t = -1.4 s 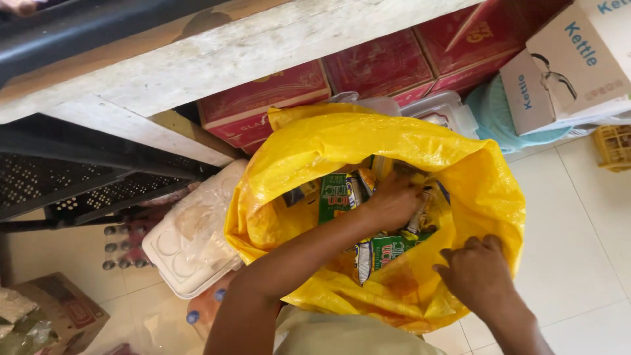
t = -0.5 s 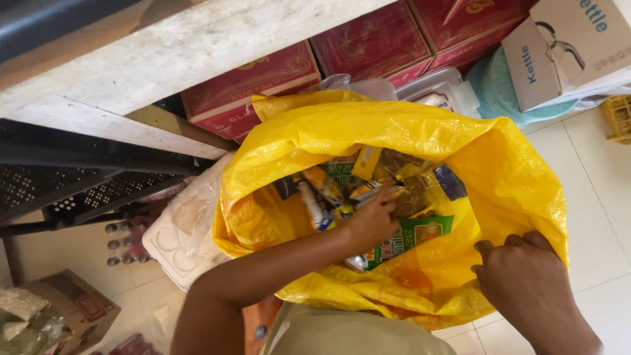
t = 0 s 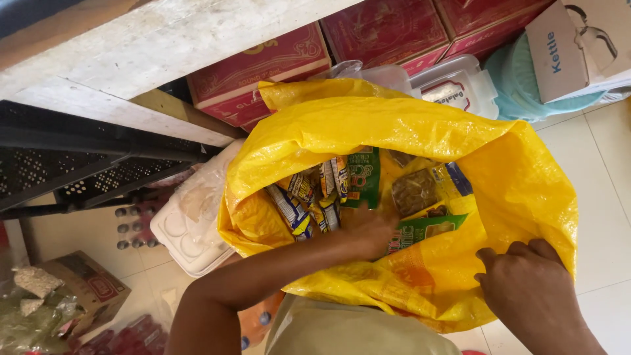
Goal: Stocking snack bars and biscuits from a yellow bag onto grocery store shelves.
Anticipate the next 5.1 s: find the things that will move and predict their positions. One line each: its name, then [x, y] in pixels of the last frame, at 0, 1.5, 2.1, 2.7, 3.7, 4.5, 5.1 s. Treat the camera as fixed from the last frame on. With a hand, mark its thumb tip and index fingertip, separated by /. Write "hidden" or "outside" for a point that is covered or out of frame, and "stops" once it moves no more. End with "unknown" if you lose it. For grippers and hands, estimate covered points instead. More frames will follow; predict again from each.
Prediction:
large yellow woven bag: [399, 207] outside stops
yellow Bingo biscuit pack: hidden [228, 153] outside outside outside outside outside
left hand: [382, 241]/[385, 232] [177, 189]/[176, 162] outside outside outside outside [65, 155]/[29, 131]
right hand: [480, 285]/[490, 272] [307, 145]/[280, 102] outside outside outside outside [437, 137]/[387, 109]

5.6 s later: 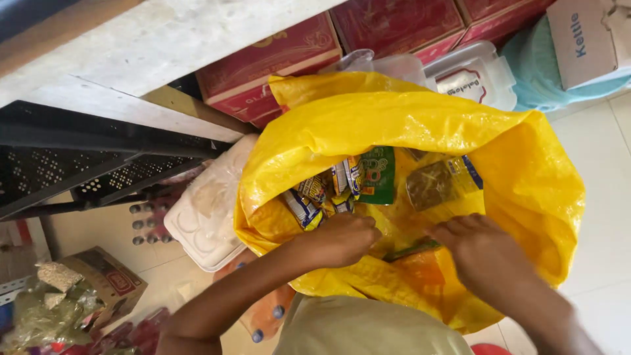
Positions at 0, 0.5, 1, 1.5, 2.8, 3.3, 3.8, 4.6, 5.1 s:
large yellow woven bag: [406, 202] [400, 199] [416, 196] [432, 198] [418, 191] [383, 178] [386, 173] [204, 282] [204, 282]
yellow Bingo biscuit pack: hidden hidden hidden hidden [345, 122] [344, 123] [344, 124] [296, 202] outside
green onion garlic snack packet: [414, 248] [414, 248] [459, 248] [479, 251] [411, 221] stops
left hand: [368, 245]/[373, 236] [399, 203]/[403, 197] [459, 285]/[457, 270] [459, 287]/[464, 267] [287, 88]/[280, 66] [330, 134]/[316, 82] [332, 219]/[333, 208] [294, 182]/[295, 165] [12, 70]/outside
right hand: [459, 247]/[432, 219] [453, 272]/[450, 266] [496, 290]/[505, 289] [516, 276]/[531, 278] unknown

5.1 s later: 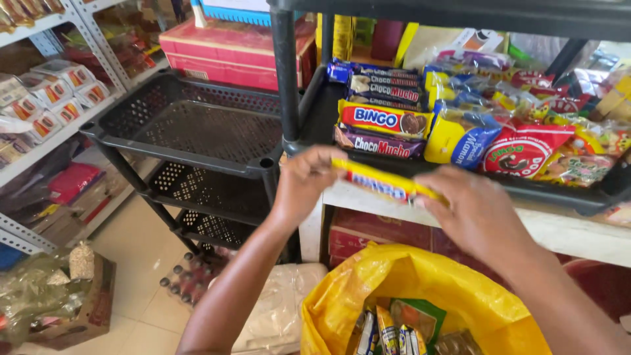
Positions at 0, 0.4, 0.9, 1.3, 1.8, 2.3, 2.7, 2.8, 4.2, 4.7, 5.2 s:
large yellow woven bag: [424, 311] [424, 311] [424, 311] [424, 311] [424, 311] [424, 311] outside outside [391, 302] stops
yellow Bingo biscuit pack: [386, 183] [376, 111] [381, 119] [378, 117] [385, 121] stops
blue and yellow Special Mamon pack: outside outside outside outside outside outside outside outside hidden [444, 294] [408, 262]
left hand: [344, 173]/[346, 163] [340, 97]/[338, 84] [346, 105]/[344, 91] [352, 109]/[344, 93] [415, 163]/[401, 121] [435, 270]/[441, 236] [411, 331]/[419, 323] [410, 330]/[420, 321] outside [423, 310]/[440, 298] [387, 305]/[400, 278]
right hand: [418, 203]/[420, 184] [406, 116]/[404, 102] [415, 123]/[408, 112] [415, 124]/[412, 113] [461, 107]/[445, 98] [526, 311]/[518, 292] outside outside outside [503, 300]/[469, 283] [428, 273]/[426, 246]

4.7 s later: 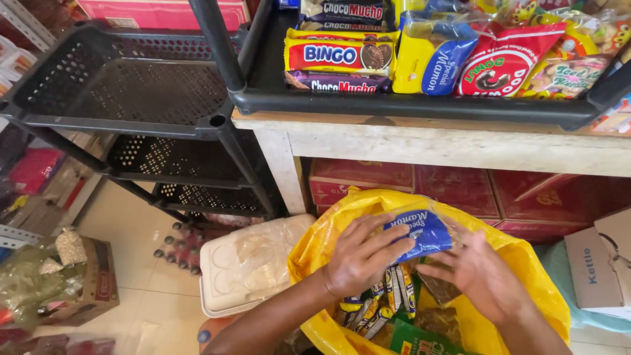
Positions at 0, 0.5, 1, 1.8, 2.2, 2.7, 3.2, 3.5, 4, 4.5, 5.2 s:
blue and yellow Special Mamon pack: [418, 233] [378, 209] [306, 30] outside outside outside [319, 52] [328, 49] [311, 5] outside outside
left hand: [396, 254]/[411, 241] [358, 256]/[367, 228] [306, 81]/[289, 10] outside outside outside [302, 104]/[298, 44] [314, 51]/outside [315, 9]/[306, 0] outside outside
right hand: [476, 232]/[443, 218] [400, 215]/[398, 187] [350, 52]/[339, 12] [361, 108]/[350, 85] [360, 171]/[349, 152] [379, 104]/[355, 92] [366, 64]/[364, 43] [374, 55]/[374, 37] [341, 81]/[347, 62] [285, 217]/[281, 206] [348, 238]/[341, 228]

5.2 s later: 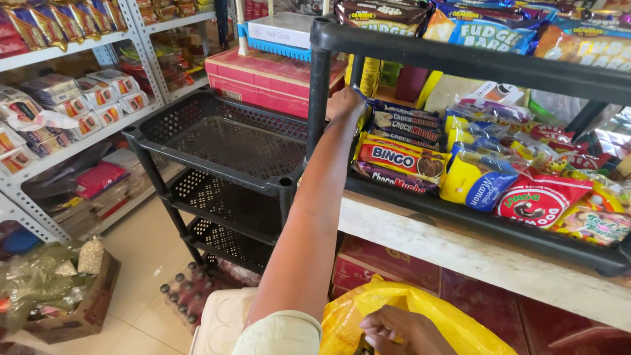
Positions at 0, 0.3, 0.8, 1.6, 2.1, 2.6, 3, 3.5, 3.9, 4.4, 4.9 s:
large yellow woven bag: [409, 320] [409, 320] [409, 320] outside outside outside outside outside stops
blue and yellow Special Mamon pack: [359, 101] [361, 114] hidden hidden hidden hidden hidden hidden [364, 128] stops
blue and yellow Special Mamon pack: hidden hidden hidden hidden [378, 341] outside outside outside [403, 337] [407, 232] [383, 90]
left hand: [354, 97]/[349, 98] [359, 89]/[347, 100] [461, 243]/[444, 239] outside [345, 331]/[356, 302] [351, 327]/[367, 296] [343, 322]/[352, 297] [367, 332]/[366, 307] [389, 345]/[378, 312] [406, 257]/[391, 209] [380, 118]/[361, 87]
right hand: [375, 339]/[369, 327] outside/[397, 345] outside outside outside outside/[356, 325] outside outside/[414, 343] [432, 335]/[413, 319] [426, 254]/[433, 219] [404, 119]/[402, 97]

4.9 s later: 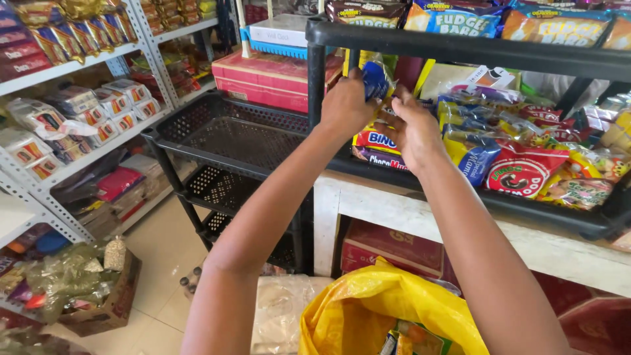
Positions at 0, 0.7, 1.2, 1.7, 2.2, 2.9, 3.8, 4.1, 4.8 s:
large yellow woven bag: [392, 316] [392, 316] [392, 316] [392, 316] outside outside outside outside [476, 320]
blue and yellow Special Mamon pack: [375, 79] [358, 98] hidden hidden hidden hidden hidden hidden hidden
green onion garlic snack packet: [424, 339] [424, 339] [424, 339] [424, 339] [424, 339] [424, 339] outside [448, 352] outside
bunch of small yellow and silver snack bars: outside outside outside outside outside outside outside [444, 331] [435, 342]
left hand: [373, 104]/[355, 77] [366, 97]/[350, 81] [365, 105]/[357, 96] unknown
right hand: [395, 103]/[392, 84] [402, 84]/[387, 91] [414, 105]/[399, 109] [497, 213]/[474, 206] outside outside outside outside outside

